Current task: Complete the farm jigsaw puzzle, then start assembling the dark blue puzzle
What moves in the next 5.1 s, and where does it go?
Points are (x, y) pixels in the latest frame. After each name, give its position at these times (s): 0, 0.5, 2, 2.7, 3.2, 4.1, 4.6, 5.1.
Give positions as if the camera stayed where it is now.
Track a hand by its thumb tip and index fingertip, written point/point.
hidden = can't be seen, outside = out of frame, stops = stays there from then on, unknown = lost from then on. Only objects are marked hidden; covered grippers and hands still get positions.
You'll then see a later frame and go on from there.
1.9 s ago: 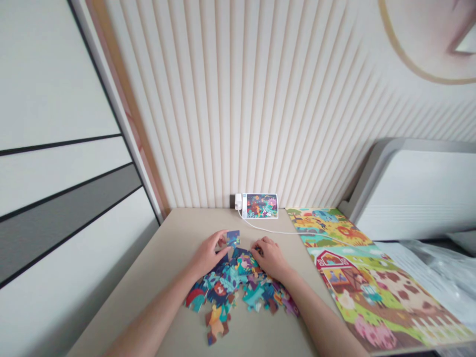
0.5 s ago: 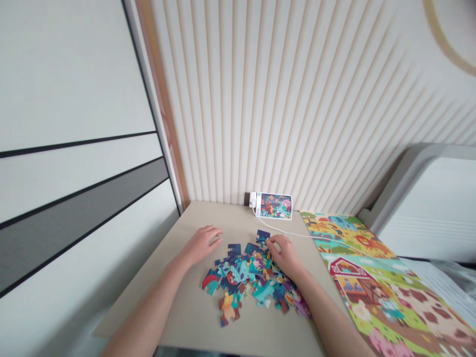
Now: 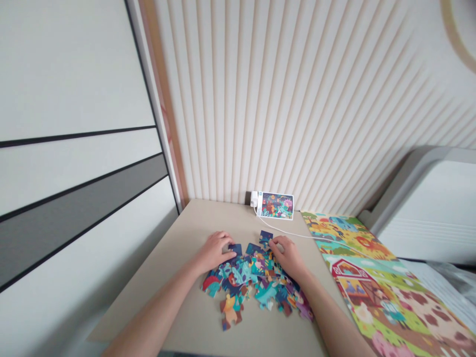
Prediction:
dark blue puzzle piece with green specks: (266, 238) (266, 237) (266, 238) (266, 238) (297, 245) stops
navy corner puzzle piece: (235, 250) (233, 245) (234, 231) stops
left hand: (235, 253)/(236, 246) (233, 241)/(234, 237) (228, 235)/(235, 235) stops
right hand: (271, 242)/(271, 248) (271, 242)/(271, 247) (272, 242)/(271, 247) (273, 241)/(272, 247) (303, 247)/(311, 258) (300, 246)/(301, 243) stops

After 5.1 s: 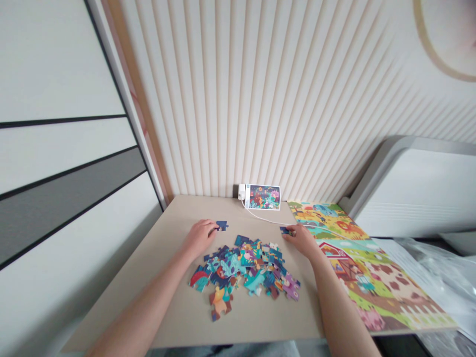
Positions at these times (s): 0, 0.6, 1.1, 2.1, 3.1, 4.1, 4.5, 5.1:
dark teal corner puzzle piece: (241, 242) (241, 242) (241, 242) (244, 242) (254, 227) (254, 227) (255, 227) (263, 224)
right hand: (286, 235)/(286, 230) (283, 227)/(283, 227) (254, 246)/(252, 242) (249, 246)/(248, 235) (258, 231)/(260, 232) (259, 231)/(261, 232) (259, 231)/(261, 232) (268, 226)/(268, 230)

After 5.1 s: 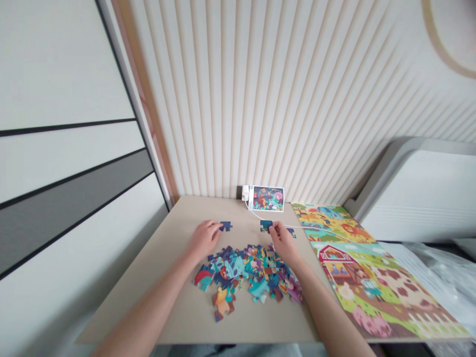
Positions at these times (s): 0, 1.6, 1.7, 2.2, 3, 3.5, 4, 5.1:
dark blue puzzle piece with green specks: (291, 232) (291, 232) (291, 232) (291, 232) (292, 236) (291, 240) (289, 244) (268, 250)
dark teal corner puzzle piece: (266, 226) (236, 242) (240, 243) (272, 257) (275, 231) stops
pile of colorful puzzle pieces: (244, 273) (209, 278) (212, 276) (205, 280) stops
left hand: (220, 230)/(225, 227) (193, 275)/(198, 252) (192, 275)/(198, 252) (192, 275)/(198, 253) (192, 275)/(197, 252) (191, 274)/(195, 252) (189, 273)/(189, 252) (162, 258)/(161, 242)
right hand: (271, 228)/(271, 232) (239, 243)/(239, 250) (245, 245)/(245, 251) (277, 257)/(276, 258) (289, 239)/(288, 235) (282, 238)/(278, 230) (287, 244)/(289, 234) (270, 255)/(267, 244)

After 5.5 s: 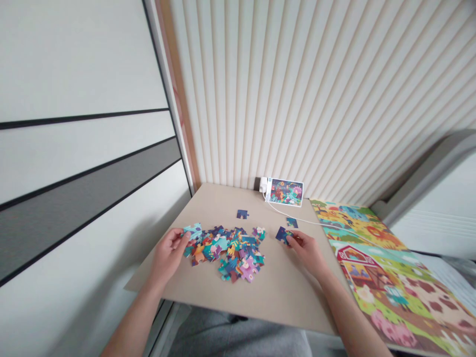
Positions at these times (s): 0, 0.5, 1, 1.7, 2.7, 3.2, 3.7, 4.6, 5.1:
dark blue puzzle piece with green specks: (283, 236) (284, 238) (294, 269) (302, 272) stops
light blue puzzle piece: (193, 231) (211, 233) (220, 243) (220, 243) (220, 243) (220, 243) (220, 243) hidden hidden
pink puzzle piece: (248, 267) (248, 267) (248, 268) (249, 269) (237, 263) (238, 267) (238, 270) (234, 259) (235, 260)
teal and purple puzzle piece: hidden hidden hidden hidden (256, 268) (252, 272) (267, 270) (295, 268) (308, 267)
left hand: (190, 235)/(188, 234) (209, 242)/(208, 236) (264, 288)/(270, 272) (245, 277)/(248, 262) (234, 269)/(233, 249) (241, 281)/(242, 264) (236, 272)/(236, 265) (233, 267)/(231, 247) (233, 269)/(233, 249)
right hand: (287, 237)/(284, 234) (288, 240)/(283, 234) (299, 270)/(295, 275) (253, 274)/(253, 269) (266, 267)/(260, 259) (258, 275)/(257, 258) (279, 269)/(276, 259) (291, 272)/(286, 263) (299, 267)/(308, 251)

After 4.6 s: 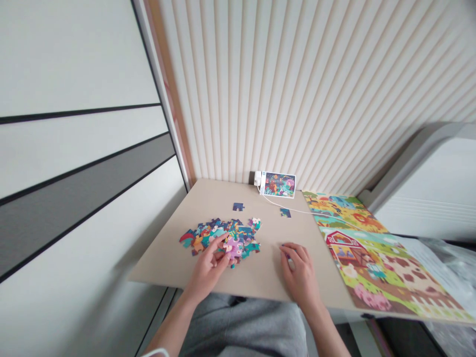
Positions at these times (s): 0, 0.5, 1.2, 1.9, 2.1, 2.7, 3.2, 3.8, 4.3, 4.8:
pink puzzle piece: (232, 247) (232, 248) (234, 249) (235, 250) (235, 250) (235, 250) (234, 249) (213, 212) (212, 212) (210, 209)
teal and purple puzzle piece: (288, 251) (299, 250) (316, 247) (328, 251) (318, 249) (298, 248) stops
turquoise puzzle piece: (253, 247) (253, 247) (253, 247) (253, 247) (253, 247) (253, 247) (254, 249) (260, 251) (272, 241) (232, 220)
left hand: (231, 254)/(229, 236) (231, 255)/(230, 238) (233, 256)/(231, 241) (233, 257)/(230, 241) (232, 257)/(230, 241) (233, 257)/(230, 241) (232, 255)/(230, 241) (213, 216)/(208, 208) (215, 216)/(216, 207) (231, 230)/(233, 213)
right hand: (285, 255)/(280, 248) (292, 251)/(300, 237) (309, 249)/(314, 238) (320, 250)/(324, 241) (311, 250)/(313, 241) (297, 254)/(297, 243) (262, 259)/(255, 250) (264, 258)/(261, 242) (274, 247)/(277, 233) (234, 222)/(232, 219)

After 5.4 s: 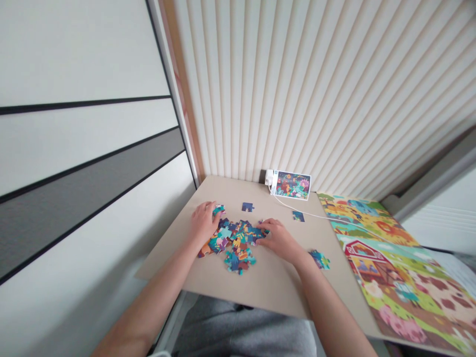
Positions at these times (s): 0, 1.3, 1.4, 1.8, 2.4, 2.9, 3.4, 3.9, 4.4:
blue patterned puzzle piece: (258, 234) (292, 225) (292, 225) (308, 237) (301, 233) stops
puzzle piece with white flower: (266, 226) (266, 226) (266, 226) (266, 226) (266, 226) (266, 225) (267, 225) (271, 217) (263, 226)
left hand: (219, 212)/(218, 203) (223, 215)/(226, 214) (223, 215)/(226, 215) (223, 216)/(226, 216) (256, 230)/(258, 219) (251, 233)/(255, 215) (249, 225)/(255, 210) (249, 217)/(251, 217) (259, 227)/(259, 228)
right hand: (257, 241)/(255, 228) (297, 229)/(296, 224) (297, 228)/(296, 224) (316, 233)/(311, 231) (305, 228)/(303, 224) (263, 228)/(262, 219) (268, 232)/(269, 221) (277, 218)/(277, 216) (267, 228)/(268, 226)

